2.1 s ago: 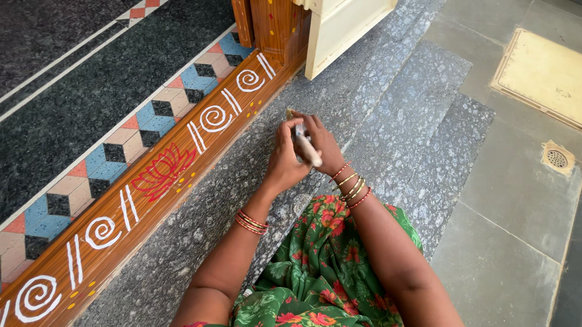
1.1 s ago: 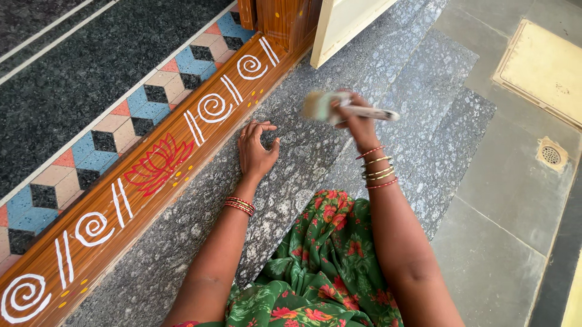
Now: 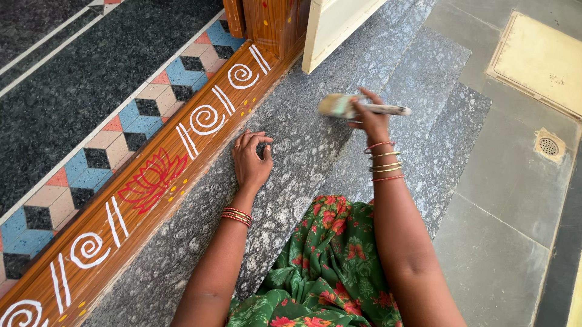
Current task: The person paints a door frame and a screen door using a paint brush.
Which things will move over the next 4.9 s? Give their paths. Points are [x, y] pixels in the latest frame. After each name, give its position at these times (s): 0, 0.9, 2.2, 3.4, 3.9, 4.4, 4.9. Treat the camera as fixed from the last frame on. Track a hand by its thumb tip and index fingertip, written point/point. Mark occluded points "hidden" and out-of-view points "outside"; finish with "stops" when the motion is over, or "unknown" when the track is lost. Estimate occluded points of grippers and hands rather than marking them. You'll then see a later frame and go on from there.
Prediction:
white-handled paint brush: [358, 107] [375, 99] [337, 89] [351, 90] [370, 95] [314, 109] [330, 103]
right hand: [354, 101]/[358, 88] [379, 91]/[379, 90] [336, 91]/[332, 89] [360, 88]/[352, 93] [369, 91]/[365, 94] [319, 105]/[314, 111] [339, 90]/[335, 98]

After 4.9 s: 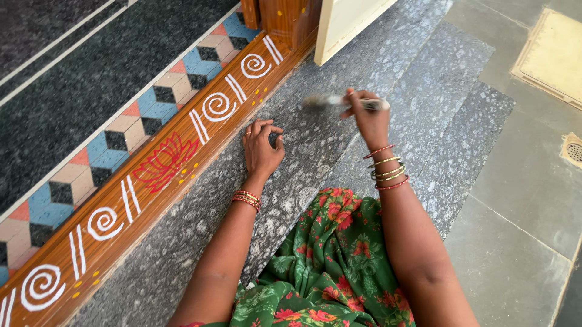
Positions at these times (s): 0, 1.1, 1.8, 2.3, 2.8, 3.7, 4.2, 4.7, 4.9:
white-handled paint brush: [343, 102] [290, 127] [301, 112] [296, 109] [284, 121] [239, 167] [298, 110] [261, 151] [292, 123]
left hand: [279, 139]/[278, 133] [312, 207]/[308, 174] [315, 208]/[311, 174] [317, 207]/[313, 174] [320, 206]/[306, 167] [322, 202]/[312, 164] [319, 207]/[311, 166] [320, 210]/[305, 172] [317, 211]/[310, 170]
right hand: [353, 90]/[349, 97] [282, 131]/[280, 120] [288, 107]/[290, 101] [288, 106]/[293, 88] [276, 124]/[274, 113] [235, 180]/[226, 172] [288, 120]/[285, 116] [258, 164]/[247, 156] [289, 119]/[287, 116]

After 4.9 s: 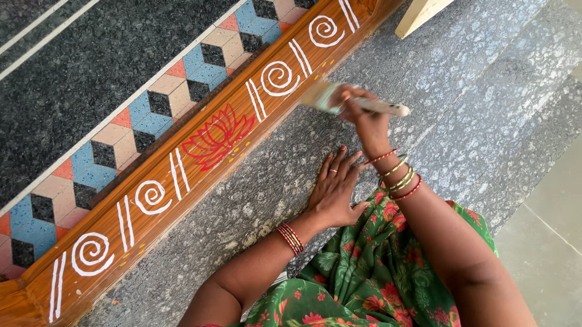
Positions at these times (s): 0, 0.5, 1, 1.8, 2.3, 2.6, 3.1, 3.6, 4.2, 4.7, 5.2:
white-handled paint brush: [348, 102] [290, 160] [398, 90] [367, 113] [377, 99] [382, 109] [357, 139] [374, 121] [429, 98] [387, 127] [364, 120]
left hand: [363, 205]/[362, 161] [360, 197]/[363, 157] [361, 209]/[362, 163] [324, 102]/[330, 84] [315, 88]/[321, 77] [308, 84]/[318, 79] [312, 87]/[316, 80] [312, 90]/[315, 83] stops
right hand: [346, 97]/[343, 93] [295, 168]/[285, 158] [388, 94]/[386, 87] [363, 112]/[360, 110] [373, 100]/[370, 99] [376, 115]/[372, 109] [352, 146]/[346, 140] [369, 126]/[374, 118] [422, 98]/[419, 99] [380, 130]/[373, 116] [358, 123]/[353, 113]

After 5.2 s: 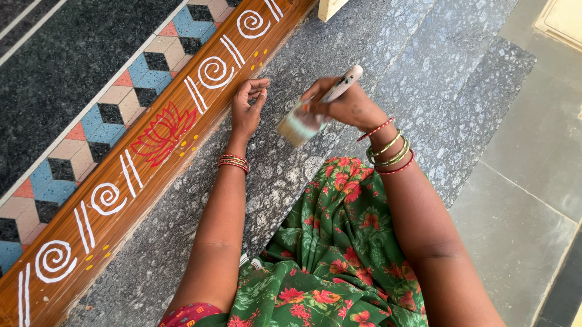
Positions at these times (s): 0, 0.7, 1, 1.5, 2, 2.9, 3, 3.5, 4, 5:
white-handled paint brush: [316, 107] [311, 89] [321, 75] [334, 74] [319, 71] [275, 104] [282, 89] [192, 236] [178, 219] [155, 268]
left hand: [266, 89]/[268, 82] [264, 87]/[267, 80] [263, 86]/[265, 79] [263, 86]/[265, 78] [263, 85]/[265, 78] [245, 184]/[239, 173] [221, 237]/[212, 225] outside/[150, 321] outside/[152, 315] [175, 319]/[138, 313]
right hand: [312, 111]/[306, 103] [305, 88]/[303, 82] [311, 74]/[311, 64] [328, 71]/[323, 62] [323, 69]/[319, 63] [268, 117]/[262, 110] [271, 100]/[268, 92] [191, 243]/[179, 240] [172, 228]/[166, 223] [157, 283]/[144, 281]

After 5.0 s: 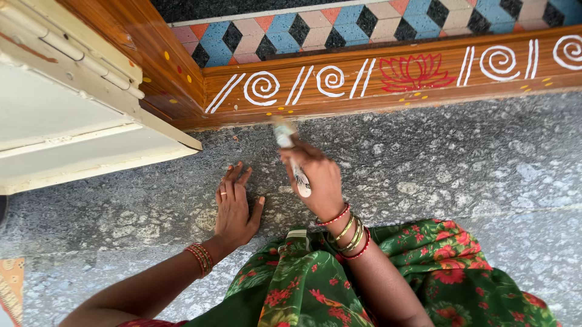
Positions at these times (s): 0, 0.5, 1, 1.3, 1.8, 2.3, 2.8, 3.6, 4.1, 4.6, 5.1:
white-handled paint brush: [290, 154] [283, 158] [257, 164] [273, 158] [244, 153] [238, 154] [236, 162] [263, 158] [279, 166] [319, 140] [309, 145]
left hand: [262, 199]/[247, 170] [287, 193]/[251, 157] [282, 169]/[258, 139] [304, 161]/[277, 140] [273, 140]/[235, 134] [265, 144]/[231, 134] [254, 157]/[226, 138] [262, 158]/[250, 135] [263, 184]/[242, 163] [236, 185]/[214, 167] [233, 177]/[209, 158]
right hand: [282, 165]/[277, 156] [281, 171]/[275, 154] [275, 201]/[260, 171] [387, 135]/[382, 118] [417, 128]/[416, 120] [414, 129]/[412, 121] [413, 130]/[411, 122] [341, 144]/[348, 119] [292, 162]/[273, 142] [296, 143]/[289, 124] [291, 147]/[283, 117]

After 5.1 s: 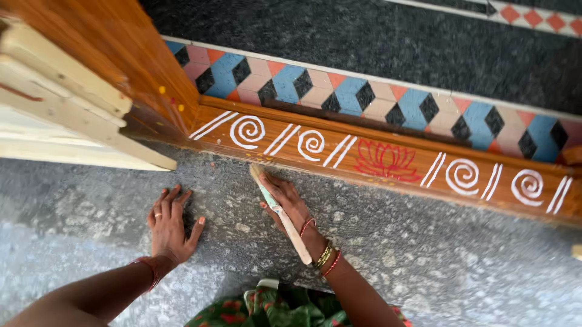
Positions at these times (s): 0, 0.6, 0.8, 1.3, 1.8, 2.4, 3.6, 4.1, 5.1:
white-handled paint brush: [278, 210] [268, 206] [273, 206] [255, 211] [249, 215] [195, 225] [175, 208] [40, 209] outside
left hand: [201, 214]/[186, 189] [211, 225]/[194, 197] [209, 224]/[191, 197] [192, 213]/[169, 206] [177, 224]/[168, 221] [185, 236]/[189, 231] [166, 192]/[162, 191] [29, 191]/[38, 188] outside
right hand: [264, 204]/[263, 178] [266, 201]/[246, 193] [273, 198]/[250, 191] [251, 205]/[231, 200] [246, 209]/[223, 202] [188, 216]/[172, 215] [237, 209]/[215, 191] [247, 182]/[221, 188] [201, 188]/[195, 193]

